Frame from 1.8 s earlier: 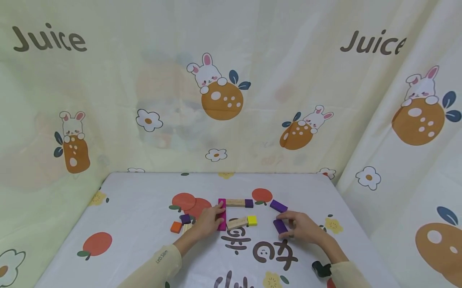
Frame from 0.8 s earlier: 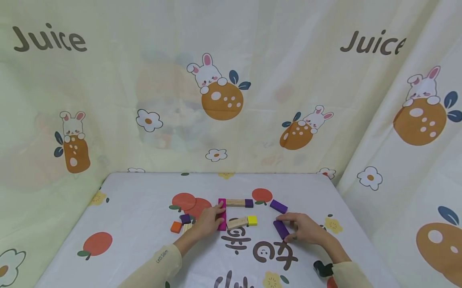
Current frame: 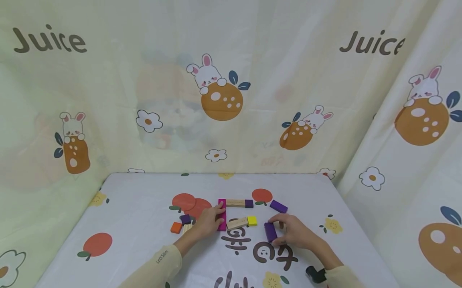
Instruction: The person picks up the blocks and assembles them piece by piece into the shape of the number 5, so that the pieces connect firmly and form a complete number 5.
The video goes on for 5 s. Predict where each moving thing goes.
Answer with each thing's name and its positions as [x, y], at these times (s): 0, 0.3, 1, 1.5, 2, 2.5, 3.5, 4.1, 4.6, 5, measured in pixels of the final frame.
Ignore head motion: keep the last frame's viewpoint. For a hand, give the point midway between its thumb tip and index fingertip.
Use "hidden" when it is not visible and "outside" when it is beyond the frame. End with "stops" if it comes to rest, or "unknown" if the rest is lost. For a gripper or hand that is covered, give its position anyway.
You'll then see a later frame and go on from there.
purple rectangular block: [271, 232] [265, 236] [262, 239] [262, 239] [259, 237] [257, 237] [256, 235] stops
right hand: [275, 230] [269, 235] [267, 234] [269, 236] [265, 235] [263, 234] [262, 233] [266, 229] [276, 214] [280, 208]

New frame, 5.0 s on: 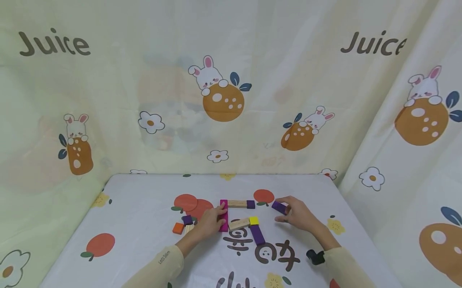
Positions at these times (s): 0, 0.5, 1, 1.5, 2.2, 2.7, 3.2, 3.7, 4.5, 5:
purple rectangular block: [280, 207] [281, 208] [281, 208] [282, 207] [277, 208] [265, 216] [256, 239] [252, 266] stops
right hand: [282, 209] [286, 206] [289, 207] [290, 207] [286, 208] [275, 216] [266, 236] [262, 260] [263, 249] [264, 221]

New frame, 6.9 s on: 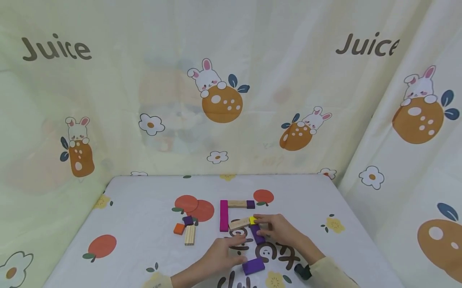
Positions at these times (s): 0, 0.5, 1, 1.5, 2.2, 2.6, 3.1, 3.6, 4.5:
purple rectangular block: [253, 266] [253, 266] [254, 266] [255, 266] [257, 262] [258, 257] [259, 254] stops
left hand: [255, 246] [256, 261] [256, 264] [255, 264] [258, 263] [261, 260] [262, 258] stops

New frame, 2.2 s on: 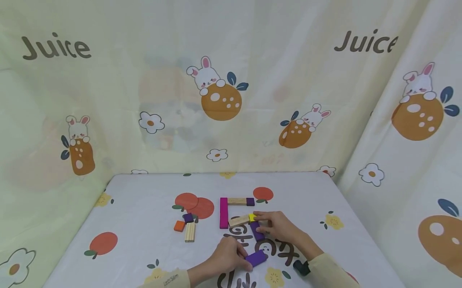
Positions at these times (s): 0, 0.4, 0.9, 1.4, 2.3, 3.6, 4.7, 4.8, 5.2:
left hand: [258, 260] [260, 257] [262, 255] [262, 254] [260, 253] [203, 216] [198, 236] [198, 237] [196, 233]

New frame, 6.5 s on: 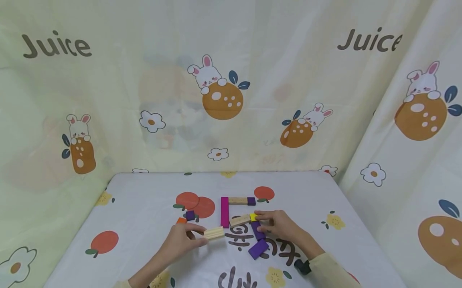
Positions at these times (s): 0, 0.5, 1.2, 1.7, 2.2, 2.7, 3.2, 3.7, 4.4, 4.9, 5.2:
natural wood rectangular block: [214, 234] [220, 240] [226, 260] [233, 261] [243, 260] [245, 259] [248, 260] hidden hidden [243, 259] [243, 259]
left hand: [216, 234] [222, 240] [228, 255] [235, 256] [243, 257] [246, 255] [257, 247] [264, 252] [260, 251] [245, 257] [243, 256]

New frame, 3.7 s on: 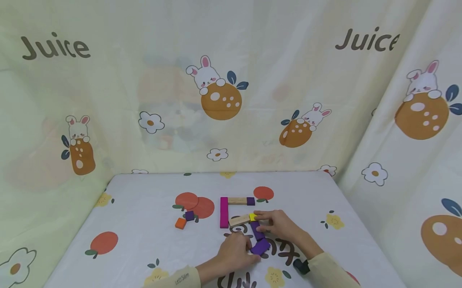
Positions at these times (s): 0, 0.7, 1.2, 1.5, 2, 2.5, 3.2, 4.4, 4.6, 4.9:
orange cube: [180, 223] [180, 223] [180, 223] [180, 223] [180, 223] [180, 223] hidden [184, 226] [191, 226] [204, 231]
left hand: [263, 252] [259, 251] [244, 258] [243, 256] [242, 255] [240, 255] [210, 229] [194, 223] [201, 223] [212, 229]

